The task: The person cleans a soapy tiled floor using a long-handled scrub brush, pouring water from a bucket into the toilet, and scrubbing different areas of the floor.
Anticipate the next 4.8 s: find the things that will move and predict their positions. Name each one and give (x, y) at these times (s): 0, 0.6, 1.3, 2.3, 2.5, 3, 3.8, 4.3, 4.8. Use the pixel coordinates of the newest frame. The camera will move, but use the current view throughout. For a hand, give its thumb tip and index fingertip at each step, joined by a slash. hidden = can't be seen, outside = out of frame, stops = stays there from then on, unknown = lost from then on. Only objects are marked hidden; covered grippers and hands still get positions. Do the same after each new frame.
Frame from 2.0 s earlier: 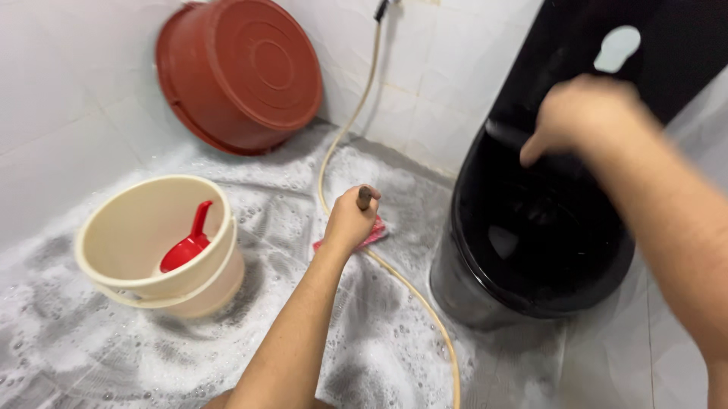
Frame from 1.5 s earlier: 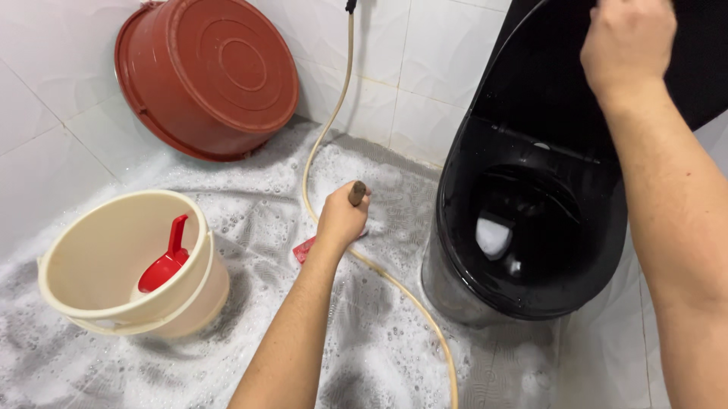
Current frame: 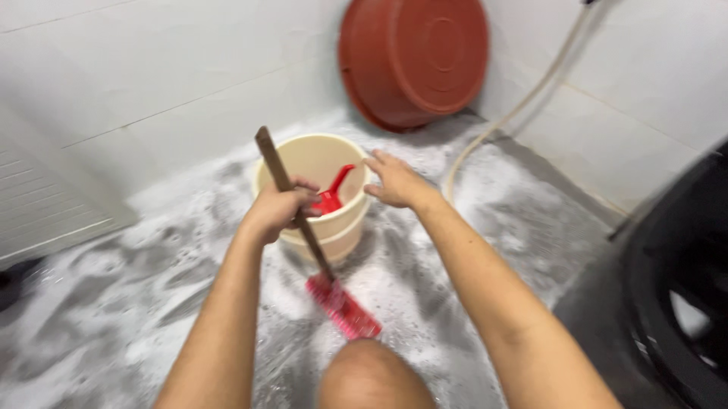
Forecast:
red scrub brush with wooden handle: (316, 252) (239, 245) (237, 245) (295, 276) (299, 237) (448, 273) (472, 279) (481, 258) (455, 264)
cream plastic bucket: (318, 199) (318, 199) (309, 202) (382, 193) (441, 182) (605, 117) outside outside (713, 85)
red plastic water dipper: (330, 197) (319, 208) (294, 227) hidden hidden hidden hidden hidden hidden
left hand: (311, 197)/(315, 189) (217, 206)/(229, 200) (214, 202)/(226, 197) (316, 178)/(323, 177) (370, 175)/(381, 169) (474, 188)/(478, 168) (520, 191)/(535, 162) (536, 166)/(553, 127) (497, 179)/(508, 143)
right hand: (370, 189)/(367, 159) (345, 190)/(332, 179) (296, 243)/(305, 230) (389, 170)/(396, 165) (451, 147)/(462, 144) (697, 97)/(700, 107) outside outside outside

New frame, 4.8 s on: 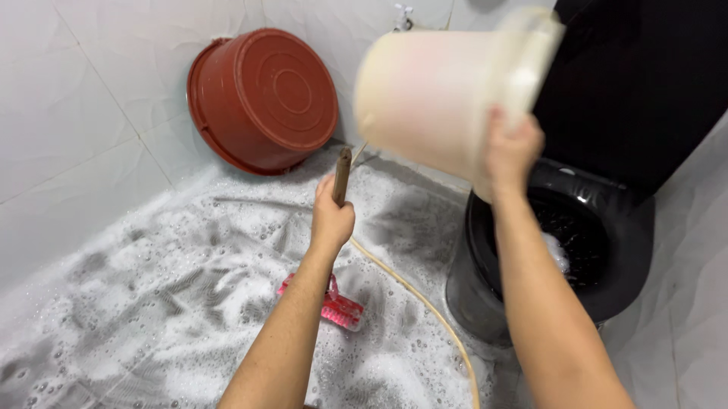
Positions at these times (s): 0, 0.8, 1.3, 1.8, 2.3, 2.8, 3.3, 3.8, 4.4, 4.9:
red scrub brush with wooden handle: (332, 290) (303, 266) (301, 264) (307, 275) (311, 276) (300, 297) (187, 284) (158, 265) (156, 250) (157, 251)
cream plastic bucket: (449, 100) (409, 197) (423, 185) stops
red plastic water dipper: hidden (366, 181) (386, 161) (391, 162) (391, 162) (391, 162) (391, 162) hidden hidden hidden
black toilet lid: (631, 91) (631, 91) (631, 91) (489, 119) (541, 228) (533, 238) (533, 238) hidden hidden hidden
left hand: (343, 204)/(341, 171) (303, 209)/(302, 184) (302, 207)/(305, 185) (311, 209)/(315, 190) (311, 221)/(316, 205) (297, 242)/(296, 231) (199, 276)/(175, 263) (13, 355)/outside (23, 382)/outside (27, 370)/(1, 369)
right hand: (497, 104)/(500, 113) (380, 206)/(385, 204) (423, 170)/(430, 156) (488, 141)/(498, 121) (470, 171)/(491, 164) (333, 204)/(334, 186) (161, 246)/(184, 263) (130, 223)/(148, 236) (159, 229)/(166, 241) (169, 213)/(176, 230)

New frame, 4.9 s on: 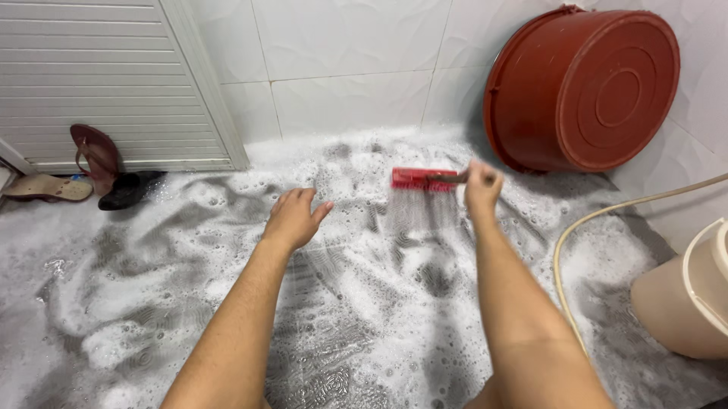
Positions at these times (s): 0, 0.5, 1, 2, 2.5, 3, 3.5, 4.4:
red scrub brush with wooden handle: (441, 178) (436, 185) (411, 191) (376, 196) (344, 203) (327, 213) (316, 206) (253, 197)
left hand: (330, 204)/(313, 190) (336, 206)/(318, 193) (328, 213)/(311, 201) (274, 222)/(252, 198) (257, 223)/(233, 193) (246, 233)/(223, 200) (239, 234)/(217, 203) (234, 236)/(213, 207)
right hand: (475, 154)/(470, 172) (472, 154)/(468, 167) (456, 149)/(454, 159) (411, 131)/(407, 144) (369, 131)/(367, 144) (337, 125)/(340, 141) (325, 136)/(324, 151) (280, 177)/(278, 195)

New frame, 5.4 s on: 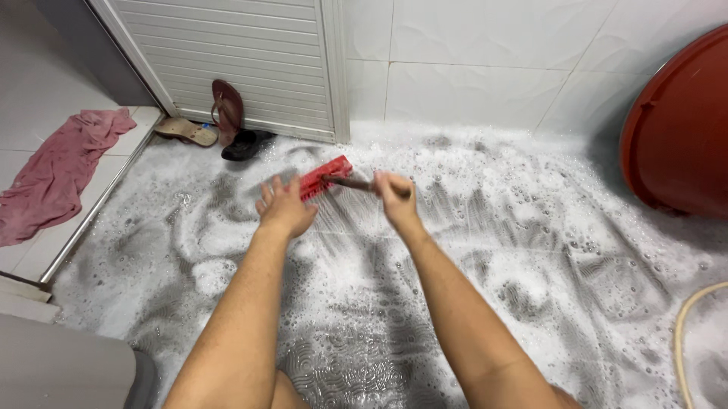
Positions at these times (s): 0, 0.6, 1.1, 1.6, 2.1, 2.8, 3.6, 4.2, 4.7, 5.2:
red scrub brush with wooden handle: (350, 183) (346, 180) (353, 175) (341, 177) (312, 192) (464, 169) (537, 241) (606, 291) (662, 320) (703, 359)
left hand: (318, 208)/(295, 176) (298, 214)/(274, 179) (294, 219)/(273, 187) (296, 219)/(278, 188) (291, 226)/(272, 197) (337, 219)/(321, 188) (438, 204)/(426, 166) (453, 245)/(446, 208) (464, 250)/(458, 212) (475, 257)/(469, 220)
right hand: (380, 166)/(376, 185) (364, 176)/(362, 189) (383, 159)/(381, 180) (369, 166)/(365, 184) (336, 175)/(334, 192) (485, 173)/(483, 187) (586, 182)/(580, 199) (698, 272)/(678, 283) outside outside

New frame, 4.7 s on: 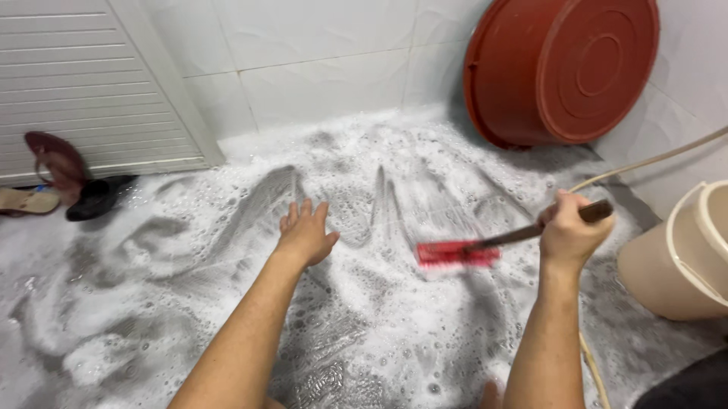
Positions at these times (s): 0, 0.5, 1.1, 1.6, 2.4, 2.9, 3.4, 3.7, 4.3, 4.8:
red scrub brush with wooden handle: (496, 241) (527, 262) (509, 247) (452, 197) (442, 192) (379, 195) (390, 202) (380, 198) (339, 202) (357, 172)
left hand: (336, 233)/(323, 199) (347, 237)/(336, 204) (335, 234)/(320, 201) (321, 231)/(305, 201) (313, 229)/(296, 199) (312, 229)/(295, 200) (309, 231)/(290, 201) (309, 230)/(291, 201) (307, 228)/(289, 199) (298, 228)/(279, 200)
right hand: (560, 200)/(547, 212) (603, 211)/(589, 229) (584, 208)/(575, 228) (511, 195)/(502, 212) (491, 178)/(483, 196) (442, 206)/(432, 224) (448, 184)/(443, 205) (423, 184)/(418, 201) (322, 235)/(352, 193) (385, 162)/(379, 180)

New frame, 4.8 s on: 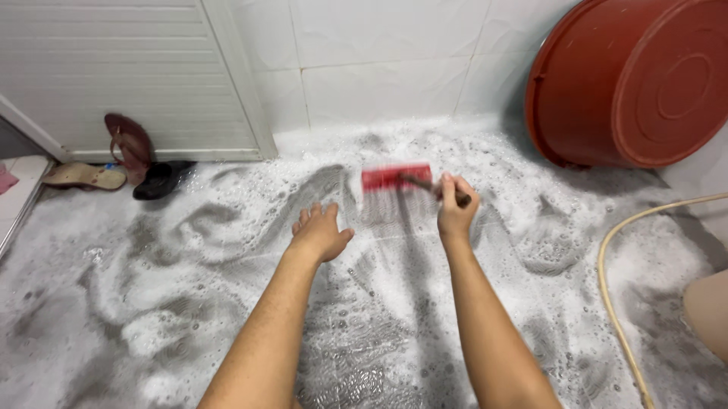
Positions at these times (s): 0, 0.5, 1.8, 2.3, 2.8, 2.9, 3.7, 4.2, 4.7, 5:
red scrub brush with wooden handle: (416, 182) (396, 208) (419, 213) (447, 240) (456, 256) (479, 280) (498, 248) (529, 283) (555, 310) (540, 241)
left hand: (349, 232)/(331, 202) (343, 239)/(327, 215) (330, 240)/(312, 218) (332, 238)/(313, 215) (333, 238)/(315, 218) (333, 239)/(315, 217) (349, 245)/(330, 223) (356, 247)/(337, 224) (356, 245)/(338, 222) (360, 246)/(344, 222)
right hand: (447, 174)/(438, 192) (418, 166)/(418, 190) (457, 163)/(459, 186) (486, 183)/(487, 204) (511, 235)/(501, 250) (539, 241)/(528, 249) (556, 238)/(547, 257) (608, 245)/(596, 261) (663, 259)/(653, 276) (615, 240)/(599, 248)

